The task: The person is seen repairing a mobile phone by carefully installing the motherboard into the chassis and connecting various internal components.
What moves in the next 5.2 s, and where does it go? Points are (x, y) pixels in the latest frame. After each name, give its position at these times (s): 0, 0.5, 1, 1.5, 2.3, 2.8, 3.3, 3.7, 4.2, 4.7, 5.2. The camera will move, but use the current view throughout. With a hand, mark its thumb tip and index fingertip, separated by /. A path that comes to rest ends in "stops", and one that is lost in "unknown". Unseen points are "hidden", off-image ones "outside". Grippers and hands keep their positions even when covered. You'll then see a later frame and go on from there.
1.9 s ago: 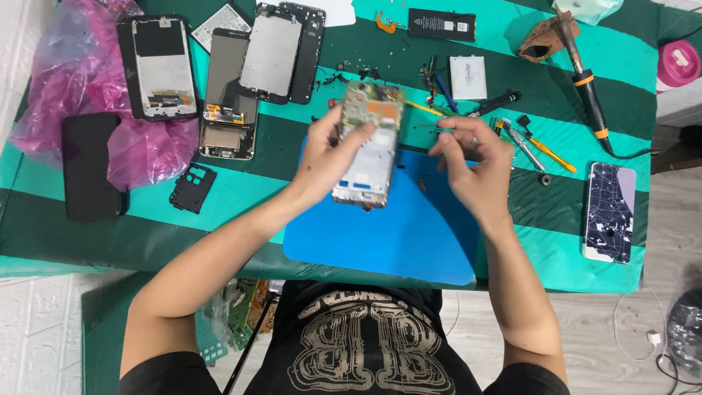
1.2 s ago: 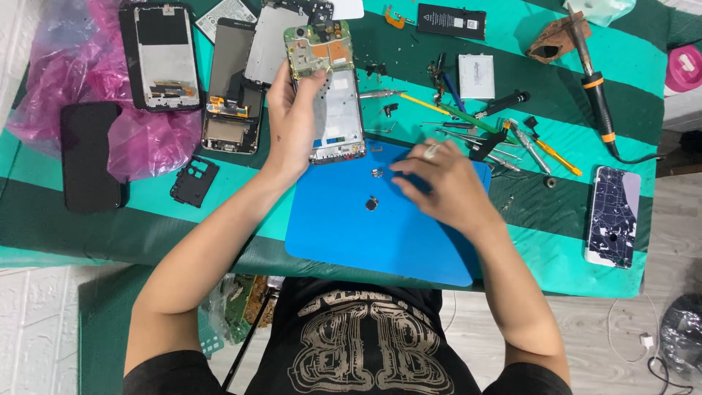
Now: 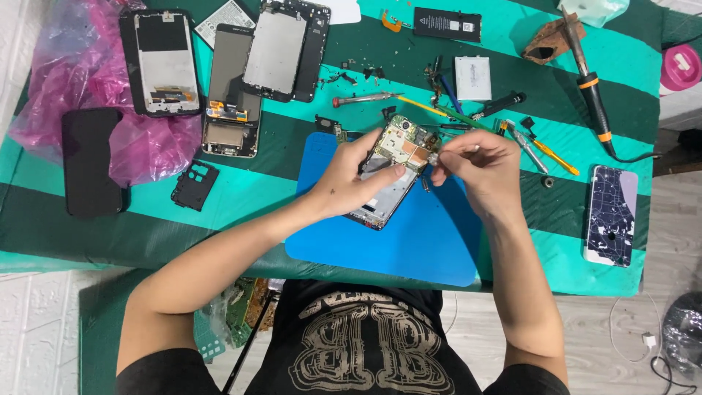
opened phone chassis with motherboard: (392, 172) (390, 170) (395, 179) (391, 188) (383, 193) (380, 197) stops
small phone camera module: (433, 159) (456, 152) (451, 154) (431, 167) (417, 163) (412, 164) (411, 168) hidden hidden hidden hidden
left hand: (403, 170)/(409, 141) (399, 168)/(402, 140) (404, 179)/(408, 150) (399, 182)/(396, 155) (402, 174)/(397, 160) (403, 169)/(384, 177) (403, 175)/(393, 173) (399, 175)/(394, 170) (400, 177)/(401, 163) stops
right hand: (438, 157)/(442, 150) (457, 147)/(465, 140) (450, 153)/(460, 143) (429, 168)/(439, 159) (421, 166)/(421, 162) (415, 166)/(416, 162) (414, 176)/(414, 160) (420, 177)/(413, 160) (423, 180)/(413, 163) (414, 185)/(413, 162) (411, 185)/(413, 159)

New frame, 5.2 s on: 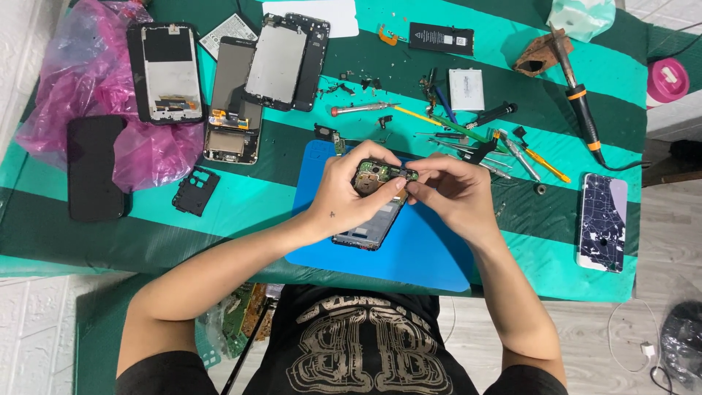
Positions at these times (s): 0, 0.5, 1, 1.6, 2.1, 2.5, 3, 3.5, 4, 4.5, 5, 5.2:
opened phone chassis with motherboard: (375, 204) (374, 206) (374, 206) (376, 211) (376, 209) (373, 203) (344, 166) (334, 153) (335, 149) (340, 155) (344, 162) (346, 164)
black-handled screwdriver: (493, 114) (493, 114) (493, 114) (493, 114) (493, 114) (493, 114) (493, 114) (496, 122) (524, 112) (495, 149) (473, 153) (467, 153)
left hand: (400, 180)/(399, 168) (401, 183)/(400, 171) (400, 183)/(401, 170) (403, 187)/(408, 175) (404, 186)/(407, 171) (402, 176)/(401, 163) (369, 127)/(365, 112) (356, 106)/(349, 95) (352, 104)/(348, 96) (360, 113)/(356, 104) (368, 123)/(365, 115) (370, 130)/(369, 118)
right hand: (408, 190)/(409, 165) (405, 189)/(408, 168) (405, 191)/(406, 171) (406, 193)/(407, 179) (407, 191)/(409, 177) (401, 184)/(402, 165) (501, 122)/(490, 109) (496, 127)/(495, 121) (516, 111)/(517, 104) (471, 156)/(476, 155) (446, 162)/(458, 168) (445, 167)/(447, 167)

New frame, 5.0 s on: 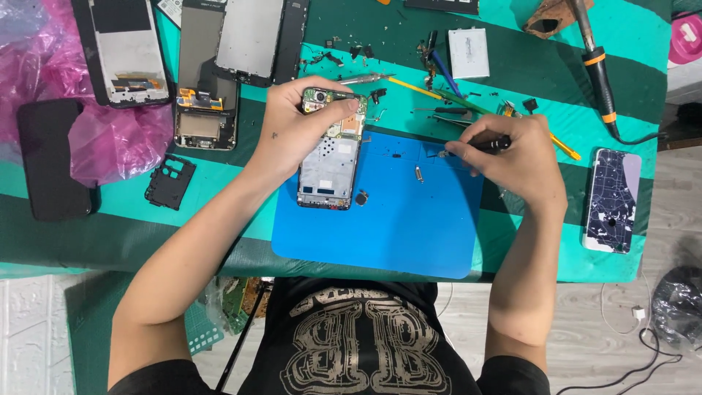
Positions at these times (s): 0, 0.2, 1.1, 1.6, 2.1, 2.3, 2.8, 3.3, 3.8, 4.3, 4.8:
opened phone chassis with motherboard: (331, 149) (332, 153) (332, 163) (332, 163) (332, 163) (332, 163) (334, 164) (338, 163) (329, 167) (304, 205) (301, 227)
black-handled screwdriver: (480, 146) (473, 148) (457, 150) (457, 149) (455, 148) (457, 147) (464, 152) (464, 156) (492, 136) (495, 140) (481, 147)
left hand: (357, 103)/(354, 94) (359, 112)/(358, 97) (367, 121)/(365, 109) (368, 122)/(364, 110) (368, 122)/(366, 111) (368, 120)/(366, 110) (369, 122)/(367, 111) (368, 122)/(366, 110) (369, 122)/(366, 113) (356, 184)/(356, 170) (343, 154)/(345, 151)
right hand: (447, 144)/(459, 151) (445, 151)/(447, 152) (433, 146)/(432, 146) (431, 146)/(432, 147) (431, 145)/(432, 145) (434, 145)/(433, 145) (445, 155)/(441, 150) (444, 158)/(433, 151) (470, 132)/(468, 118) (466, 132)/(477, 132) (452, 136)/(456, 128)

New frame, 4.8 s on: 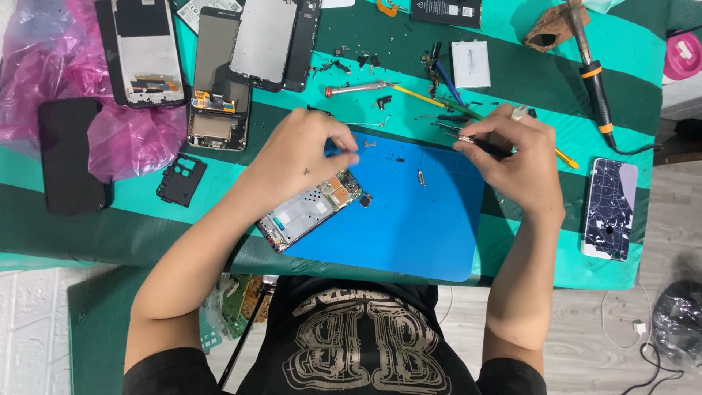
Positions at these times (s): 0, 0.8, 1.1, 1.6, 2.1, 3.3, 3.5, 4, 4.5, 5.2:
small phone camera module: hidden hidden (394, 141) (399, 149) (397, 156) (406, 168) (405, 167) (408, 164) (403, 162) (402, 160)
black-handled screwdriver: (485, 146) (445, 156) (445, 152) (436, 163) (432, 166) (437, 176) (436, 175) (438, 171) (440, 166) (438, 159)
left hand: (350, 157)/(352, 153) (362, 142)/(367, 140) (395, 149)/(398, 136) (394, 151)/(401, 153) (390, 151)/(392, 162) (395, 167)/(410, 167) (394, 168)/(408, 167) (396, 168)/(410, 166) (396, 159)/(407, 160) (392, 159)/(404, 159)
right hand: (456, 141)/(460, 133) (419, 155)/(419, 149) (420, 143)/(412, 135) (410, 155)/(402, 150) (412, 159)/(406, 161) (407, 169)/(408, 177) (405, 169)/(409, 178) (404, 169)/(413, 177) (404, 169)/(406, 168) (403, 166)/(408, 165)

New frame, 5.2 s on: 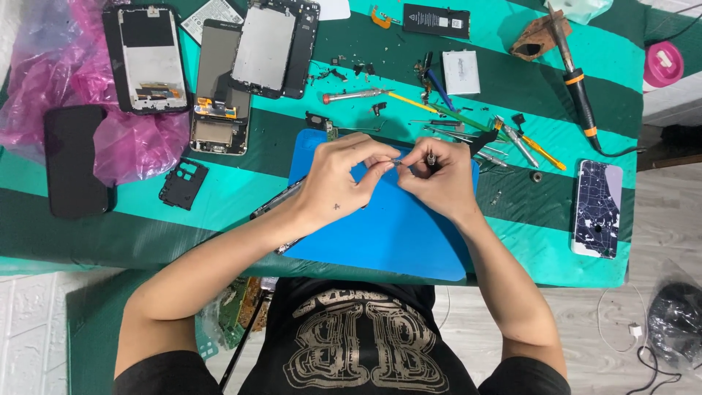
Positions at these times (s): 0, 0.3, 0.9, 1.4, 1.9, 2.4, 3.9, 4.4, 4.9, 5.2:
small phone camera module: (397, 161) (396, 164) (401, 159) (400, 159) (411, 162) (417, 159) (396, 158) (392, 161) (396, 165) (392, 166)
black-handled screwdriver: (431, 160) (431, 161) (436, 157) (439, 157) (438, 164) (432, 166) (435, 162) (430, 159) (431, 157) (452, 164)
left hand: (388, 160)/(399, 159) (387, 164)/(401, 162) (385, 156)/(400, 156) (393, 172)/(404, 169) (398, 171)/(413, 162) (395, 172)/(415, 161) (394, 160)/(399, 155) (387, 162)/(391, 163) (394, 170)/(395, 165) (389, 172)/(396, 164)
right hand: (398, 168)/(403, 167) (400, 170)/(405, 170) (403, 165)/(404, 164) (402, 164)/(404, 163) (403, 174)/(404, 174) (403, 172)/(401, 176) (399, 162)/(399, 163) (399, 163)/(397, 166) (400, 166)/(398, 160) (439, 155)/(425, 144)

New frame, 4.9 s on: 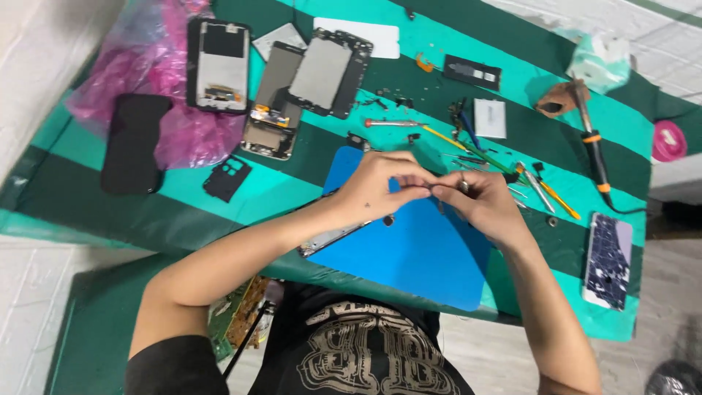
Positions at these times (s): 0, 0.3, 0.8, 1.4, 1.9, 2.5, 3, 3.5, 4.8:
small phone camera module: (431, 188) (425, 190) (422, 224) (424, 222) stops
black-handled screwdriver: (464, 185) (480, 196) (472, 234) (458, 233) (452, 231) (449, 231) (450, 232) (454, 231) (455, 229)
left hand: (431, 191)/(433, 186) (422, 195)/(429, 188) (419, 225)/(418, 219) (420, 223)/(414, 221) stops
right hand: (434, 190)/(432, 184) (469, 186)/(457, 174) (449, 218)/(444, 221) (434, 218)/(436, 224) (434, 218)/(435, 226) (431, 218)/(431, 223) (434, 220)/(429, 223) stops

